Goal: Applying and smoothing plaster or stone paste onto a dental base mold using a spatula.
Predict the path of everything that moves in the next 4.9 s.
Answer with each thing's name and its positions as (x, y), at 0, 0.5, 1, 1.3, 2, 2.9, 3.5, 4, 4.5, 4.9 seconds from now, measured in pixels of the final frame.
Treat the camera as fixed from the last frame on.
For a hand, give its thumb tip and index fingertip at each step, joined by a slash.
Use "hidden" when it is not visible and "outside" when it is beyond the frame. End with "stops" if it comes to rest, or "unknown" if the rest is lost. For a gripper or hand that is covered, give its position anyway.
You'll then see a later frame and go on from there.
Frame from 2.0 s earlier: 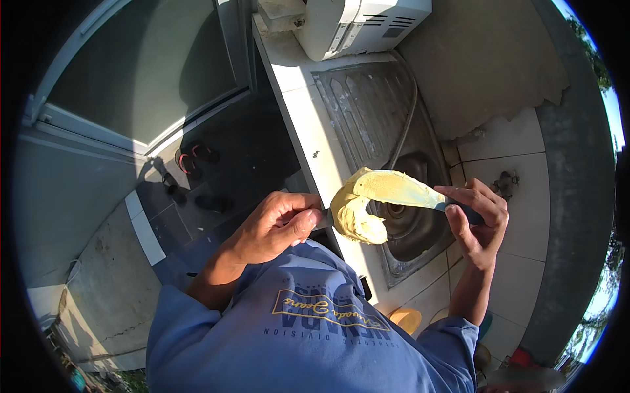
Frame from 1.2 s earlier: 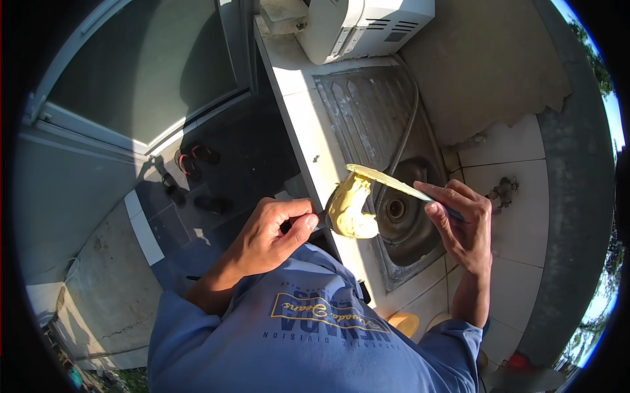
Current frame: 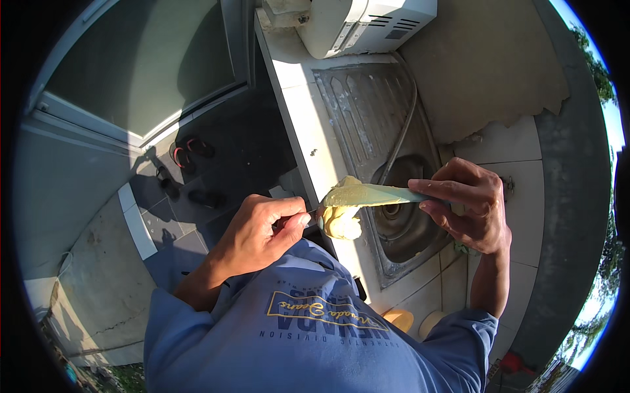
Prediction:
dental impression tray with yellow plaster: (341, 213) (341, 208) (341, 201) (342, 196) (346, 208) (337, 194) (334, 193) (330, 204) (326, 193) (328, 192)
blue plastic spatula: (389, 196) (387, 189) (394, 176) (381, 228) (390, 209) (378, 237) (373, 237) (394, 187) (382, 199) (407, 183)
left hand: (307, 220)/(292, 225) (307, 216)/(291, 219) (306, 212)/(288, 221) (305, 212)/(286, 221) (311, 213)/(295, 220) (302, 202)/(285, 215) (302, 200)/(291, 219) (294, 208)/(290, 220) (292, 199)/(288, 216) (296, 200)/(285, 214)
right hand: (424, 207)/(417, 183) (422, 203)/(417, 178) (425, 198)/(422, 173) (416, 234)/(410, 215) (426, 224)/(420, 207) (412, 243)/(407, 229) (404, 245)/(402, 231) (416, 209)/(414, 192) (409, 230)/(413, 209) (431, 209)/(432, 188)

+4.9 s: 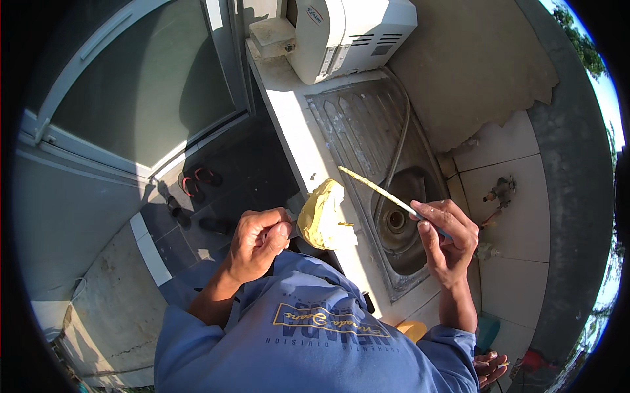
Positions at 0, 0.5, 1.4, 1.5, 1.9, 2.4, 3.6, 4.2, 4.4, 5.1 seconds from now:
dental impression tray with yellow plaster: (320, 216) (321, 218) (314, 244) (313, 242) (312, 219) (317, 207) (308, 191) (313, 197) (314, 196) (310, 193)
blue plastic spatula: (394, 200) (378, 227) (385, 214) (387, 214) (400, 215) (371, 197) (358, 217) (372, 206) (379, 216) (390, 218)
left hand: (290, 226)/(283, 239) (291, 228)/(283, 240) (283, 242)/(279, 254) (280, 237)/(278, 252) (282, 223)/(283, 240) (287, 220)/(284, 238) (284, 208)/(279, 227) stops
right hand: (420, 223)/(418, 203) (413, 247)/(405, 233) (414, 226)/(406, 213) (416, 226)/(408, 213) (429, 229)/(421, 217) (394, 222)/(388, 203) (402, 237)/(390, 217) (407, 227)/(398, 210) (412, 233)/(403, 217) (424, 240)/(414, 217)

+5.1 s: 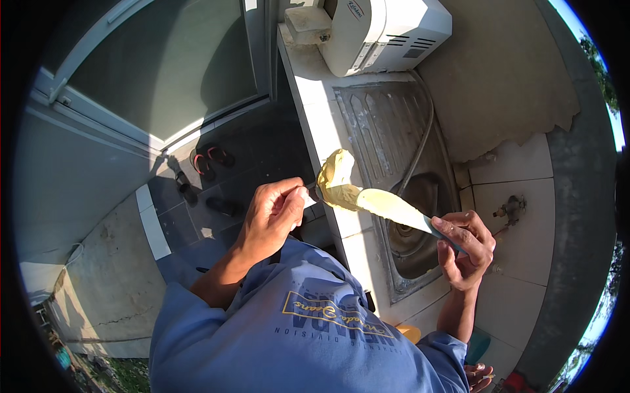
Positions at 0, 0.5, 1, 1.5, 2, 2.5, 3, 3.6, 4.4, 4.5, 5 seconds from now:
dental impression tray with yellow plaster: (336, 182) (334, 183) (339, 189) (335, 183) (335, 181) (332, 184) (327, 187) (331, 191) (339, 200) (339, 200) (350, 204)
blue plastic spatula: (411, 217) (384, 217) (383, 201) (381, 207) (386, 212) (412, 211) (431, 225) (404, 229) (398, 226) (406, 233) (422, 206)
left hand: (307, 193)/(298, 212) (307, 196)/(297, 214) (308, 196)/(293, 216) (305, 194)/(293, 214) (302, 191)/(292, 213) (298, 188)/(286, 215) (288, 191)/(280, 218) (293, 198)/(284, 224) (302, 199)/(289, 224) (301, 199)/(288, 224) (311, 202)/(297, 225)
right hand: (440, 243)/(436, 219) (425, 238)/(414, 223) (422, 225)/(414, 207) (421, 232)/(411, 211) (427, 233)/(418, 214) (446, 233)/(442, 214) (455, 249)/(453, 227) (439, 251)/(435, 230) (440, 244)/(432, 228) (445, 249)/(437, 233) (446, 233)/(442, 218)

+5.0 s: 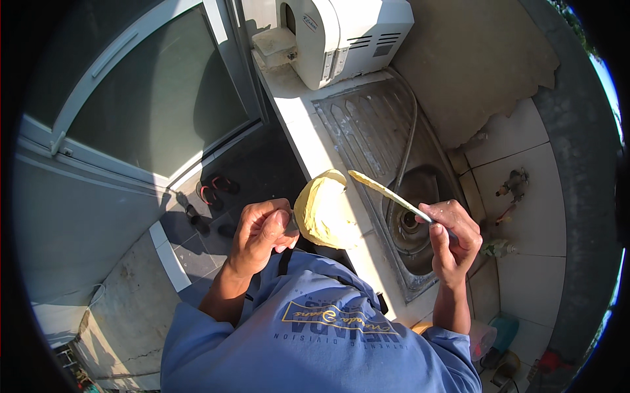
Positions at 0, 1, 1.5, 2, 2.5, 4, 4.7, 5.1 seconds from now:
dental impression tray with yellow plaster: (323, 210) (329, 205) (332, 206) (330, 198) (334, 199) (357, 220) (359, 229) (359, 229)
blue plastic spatula: (399, 199) (383, 222) (407, 209) (377, 233) (370, 229) (462, 308) (441, 349) (459, 295)
orange mixing bowl: (422, 327) (422, 327) (422, 327) (422, 327) (422, 327) (422, 327) (422, 336) (424, 302)
left hand: (283, 213)/(279, 237) (286, 211)/(285, 235) (295, 216)/(289, 237) (293, 213)/(291, 234) (294, 212)/(290, 235) (327, 232)/(323, 241) (329, 251)/(329, 263) (386, 272)/(390, 296)
right hand: (429, 222)/(422, 208) (428, 233)/(417, 221) (433, 226)/(425, 215) (409, 245)/(405, 231) (414, 242)/(404, 223) (453, 313)/(449, 317) (424, 350)/(428, 352) (440, 311)/(446, 311)

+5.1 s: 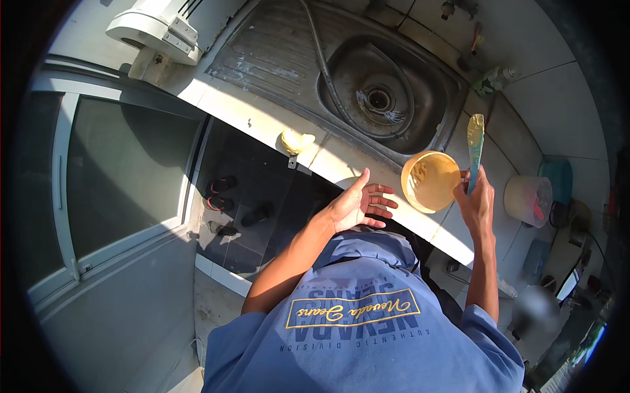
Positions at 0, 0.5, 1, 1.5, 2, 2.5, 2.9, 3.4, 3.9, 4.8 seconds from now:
blue plastic spatula: (474, 152) (442, 158) (423, 133) (372, 194) (416, 150) (425, 129) (433, 121) (396, 170) (420, 158) (412, 122)
orange mixing bowl: (430, 182) (371, 170) (367, 159) (353, 148) (367, 150) (382, 138) (382, 128) (351, 111) (351, 89) (362, 101)
left hand: (365, 169)/(392, 193) (340, 146)/(373, 142) (332, 135)/(353, 129) (309, 126)/(333, 117) (329, 126)/(362, 109) (338, 118)/(373, 103) (331, 108)/(369, 92) (314, 103)/(336, 85) (314, 79)/(340, 60) (332, 97)/(356, 81)
right hand: (462, 184)/(469, 180) (468, 181)/(471, 180) (456, 155)/(444, 124) (390, 202)/(378, 196) (443, 177)/(436, 151) (445, 165)/(434, 139) (456, 147)/(454, 137) (425, 184)/(404, 178) (430, 183)/(434, 165) (424, 159)/(434, 135)

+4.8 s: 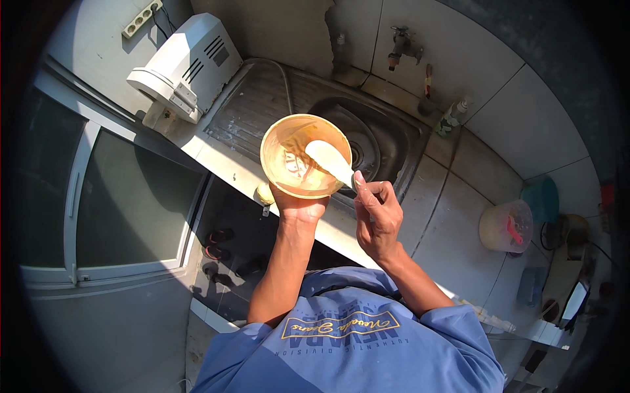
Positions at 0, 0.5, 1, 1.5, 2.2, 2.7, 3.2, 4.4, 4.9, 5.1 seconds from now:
dental impression tray with yellow plaster: (264, 195) (264, 195) (264, 195) (264, 195) (264, 195) (264, 195) (264, 195) (264, 195) (274, 193) (276, 189)
blue plastic spatula: (340, 169) (333, 188) (380, 195) (336, 217) (329, 225) (338, 208) (381, 247) (395, 230) (357, 210) (343, 200)
orange mixing bowl: (305, 157) (292, 161) (290, 182) (284, 189) (251, 184) (258, 204) (335, 201) (411, 249) stops
left hand: (278, 155)/(300, 141) (266, 161)/(289, 146) (247, 172)/(268, 152) (242, 171)/(268, 154) (214, 194)/(242, 164) (210, 183)/(237, 158) (290, 199)/(320, 189) (307, 234)/(314, 236) (281, 202)/(287, 202) (284, 195)/(288, 198)
right hand: (359, 200)/(354, 177) (354, 205)/(356, 187) (401, 207)/(392, 194) (358, 212)/(350, 210) (355, 238)/(340, 232) (372, 215)/(353, 196) (400, 252)/(390, 246) (409, 237)/(402, 232) (374, 217)/(365, 212) (365, 206)/(356, 203)

